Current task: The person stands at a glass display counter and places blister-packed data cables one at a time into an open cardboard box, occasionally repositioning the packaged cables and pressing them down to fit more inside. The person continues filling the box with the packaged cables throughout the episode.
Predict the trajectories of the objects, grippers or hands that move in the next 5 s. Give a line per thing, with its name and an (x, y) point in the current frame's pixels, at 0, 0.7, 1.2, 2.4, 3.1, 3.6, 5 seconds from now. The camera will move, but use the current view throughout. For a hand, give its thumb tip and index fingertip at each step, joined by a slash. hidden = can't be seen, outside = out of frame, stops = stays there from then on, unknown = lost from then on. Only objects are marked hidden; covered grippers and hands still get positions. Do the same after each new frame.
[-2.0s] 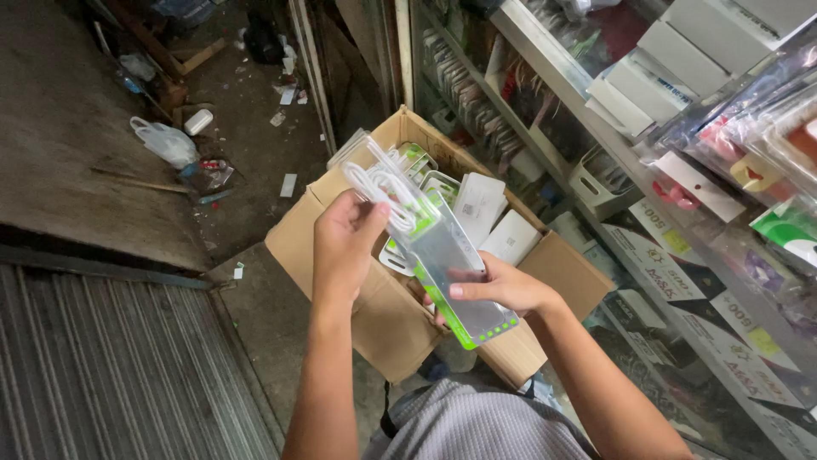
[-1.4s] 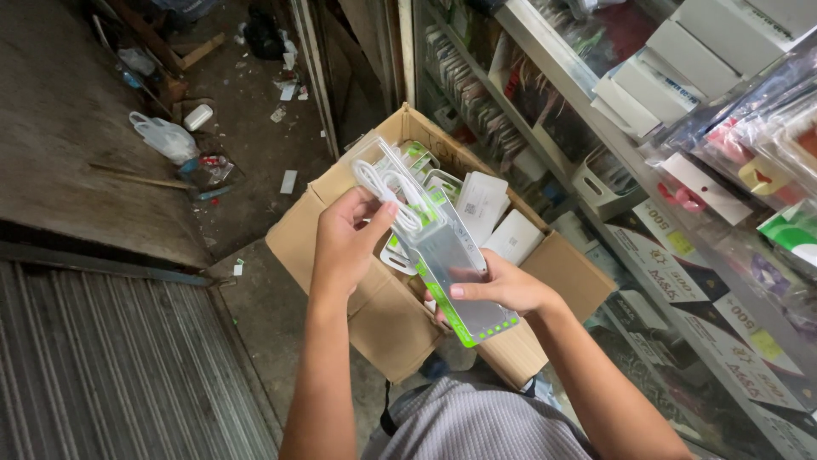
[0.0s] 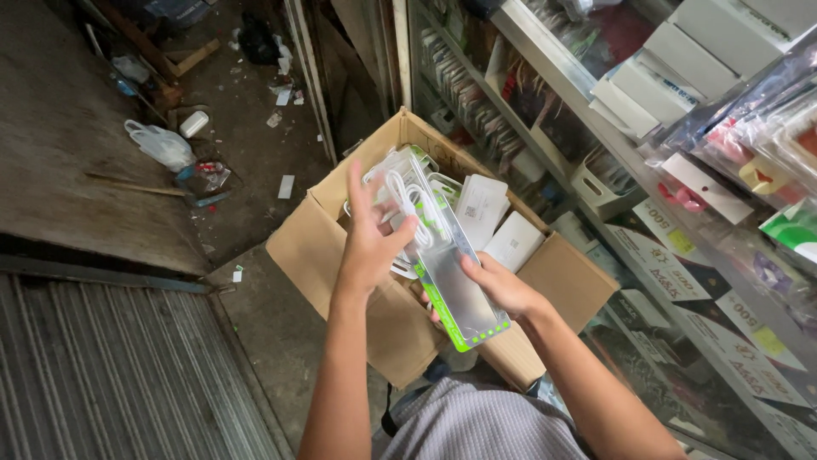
grey and green cable blister pack: (451, 268) (455, 271) (457, 267) (451, 258) (452, 232) (460, 251) (471, 261)
left hand: (412, 221)/(361, 163) (430, 239)/(413, 179) (442, 255)/(421, 193) (453, 247)/(439, 217) (420, 220)/(423, 197) (425, 233)/(427, 224) (421, 239)/(416, 223)
right hand: (467, 257)/(427, 274) (476, 255)/(431, 278) (478, 232)/(429, 249) (477, 225)/(442, 236) (453, 222)/(431, 230) (454, 248)/(437, 249) (471, 258)/(450, 265)

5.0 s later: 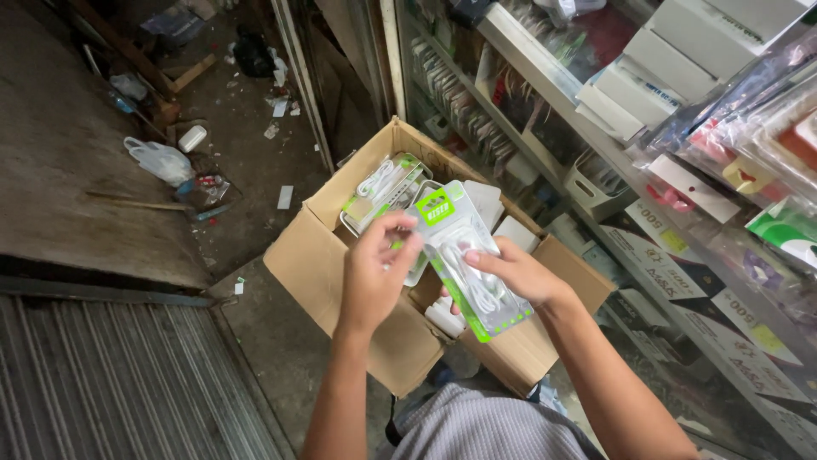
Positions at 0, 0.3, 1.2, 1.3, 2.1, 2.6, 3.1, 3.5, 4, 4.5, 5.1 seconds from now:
grey and green cable blister pack: (468, 261) (470, 261) (470, 265) (469, 265) (465, 253) (460, 250) (467, 254) (469, 271) (473, 271) (472, 271) (480, 212)
left hand: (418, 240)/(413, 224) (438, 246)/(422, 226) (448, 249)/(419, 214) (449, 249)/(439, 226) (448, 249)/(434, 232) (425, 229)/(428, 240) (436, 221)/(422, 230) (448, 235)/(433, 200) (442, 239)/(436, 200) (449, 245)/(432, 204) (454, 247)/(441, 225)
right hand: (468, 258)/(448, 266) (468, 257)/(447, 264) (491, 252)/(449, 267) (489, 251)/(448, 264) (466, 254)/(455, 263) (456, 248)/(453, 265) (461, 259)/(463, 274) (459, 272)/(460, 287) (469, 268)/(469, 284) (463, 273)/(467, 286) (485, 196)/(472, 215)

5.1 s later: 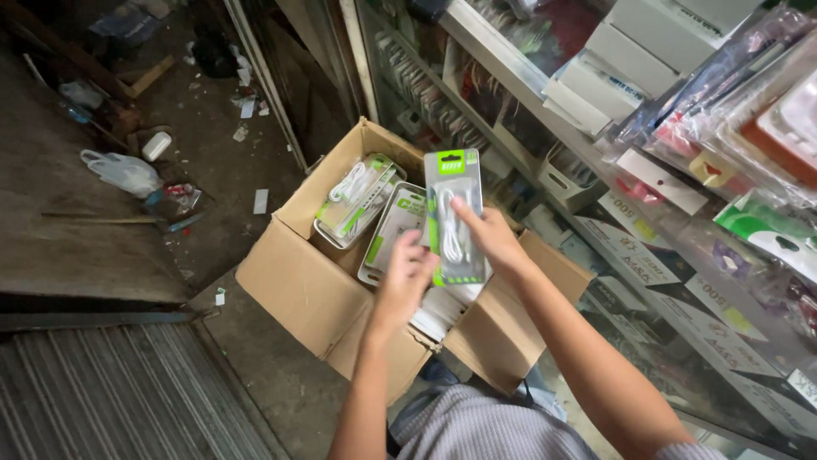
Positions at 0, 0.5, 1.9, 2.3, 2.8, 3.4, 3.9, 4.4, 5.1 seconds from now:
grey and green cable blister pack: (456, 217) (456, 183) (439, 221) (427, 234) stops
white and green data cable card: (396, 230) (396, 230) (396, 230) (396, 230) (383, 240) (389, 234) (397, 240) (393, 241) (403, 245)
coiled white cable in clear blister: hidden hidden (402, 249) (399, 251) (396, 254) (392, 258) (392, 263) (381, 257) (390, 258)
left hand: (431, 257)/(417, 234) (426, 239)/(409, 219) (405, 261)/(399, 251) (396, 258)/(394, 240) (395, 263)/(388, 243) (395, 255)/(382, 253) (378, 238)/(376, 235) (374, 227)/(368, 226) (373, 233)/(376, 230)
right hand: (459, 203)/(448, 221) (456, 233)/(456, 216) (435, 245)/(431, 234) (414, 226)/(416, 223) (411, 227)/(396, 203) (394, 228)/(395, 222) (399, 192)/(400, 193) (392, 191)/(399, 190) (412, 182)/(411, 188)

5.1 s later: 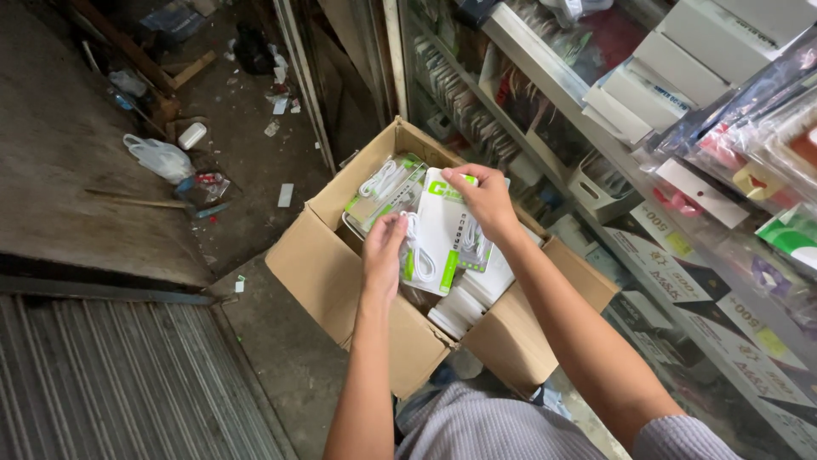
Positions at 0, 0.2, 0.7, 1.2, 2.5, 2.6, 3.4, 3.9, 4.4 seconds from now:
white and green data cable card: (437, 231) (437, 232) (439, 220) (458, 213) (454, 237) (456, 230) (472, 227) (462, 237) (477, 222)
coiled white cable in clear blister: (417, 247) (420, 250) (418, 229) (439, 222) (443, 250) (442, 244) (422, 243) (420, 247) (410, 252)
left hand: (403, 220)/(406, 219) (401, 218)/(406, 216) (400, 209)/(410, 206) (416, 274)/(400, 262) (437, 265)/(430, 241) (423, 251)/(424, 242) (427, 244)/(418, 234) (438, 250)/(418, 238) (411, 248)/(403, 228)
right hand: (446, 173)/(444, 180) (443, 178)/(436, 182) (433, 245)/(437, 221) (446, 232)/(451, 213) (457, 257)/(443, 237) (455, 255)/(444, 232) (469, 245)/(460, 227) (458, 253)/(448, 237) (479, 234)/(466, 225)

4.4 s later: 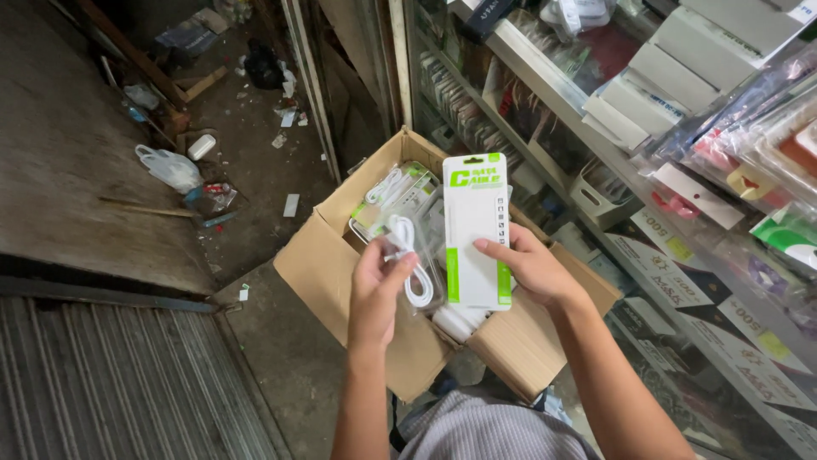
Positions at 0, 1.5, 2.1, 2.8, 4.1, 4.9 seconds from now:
white and green data cable card: (477, 231) (467, 294) (467, 293) (530, 293) (611, 357) (611, 350)
coiled white cable in clear blister: (411, 261) (450, 279) (455, 284) (470, 231) (598, 304) (602, 340)
left hand: (412, 256)/(405, 238) (435, 279)/(420, 236) (429, 286)/(413, 238) (465, 224)/(454, 186) (592, 284)/(585, 233) (610, 334)/(603, 278)
right hand: (480, 244)/(467, 235) (470, 295)/(447, 284) (467, 295)/(444, 277) (565, 258)/(489, 275) (649, 321)/(567, 331) (640, 305)/(560, 312)

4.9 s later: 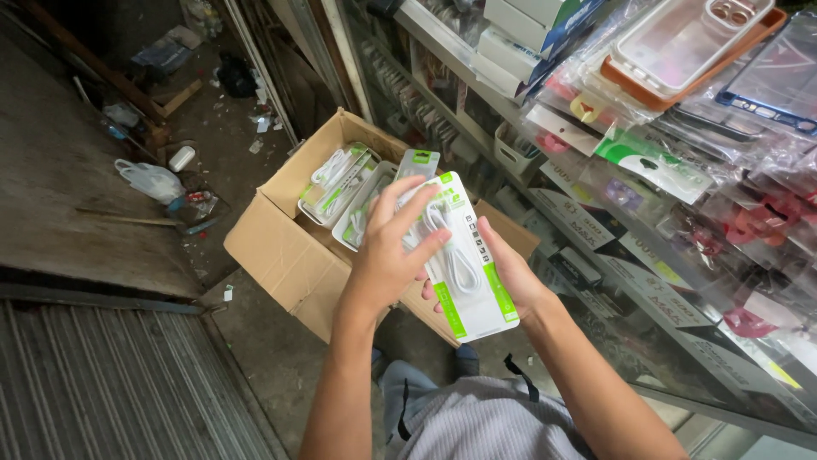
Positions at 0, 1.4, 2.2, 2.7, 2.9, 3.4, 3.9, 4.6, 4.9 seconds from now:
white and green data cable card: (460, 257) (459, 254) (460, 253) (457, 252) (457, 255) (461, 260) (445, 249) (435, 239) (435, 239)
coiled white cable in clear blister: (451, 249) (459, 264) (438, 218) (439, 217) (433, 222) (443, 244) (444, 257) (436, 249) (436, 252)
left hand: (447, 237)/(438, 190) (467, 247)/(422, 195) (462, 266)/(446, 209) (470, 287)/(462, 239) (427, 232)/(415, 193) (436, 229)/(423, 189) (439, 247)/(429, 209) (452, 285)/(416, 216) (448, 285)/(412, 217)
right hand: (484, 216)/(425, 234) (479, 234)/(443, 242) (483, 224)/(440, 229) (486, 220)/(444, 231) (481, 219)/(423, 243) (483, 214)/(419, 241) (463, 210)/(420, 223) (459, 205)/(421, 214) (453, 210)/(420, 216)

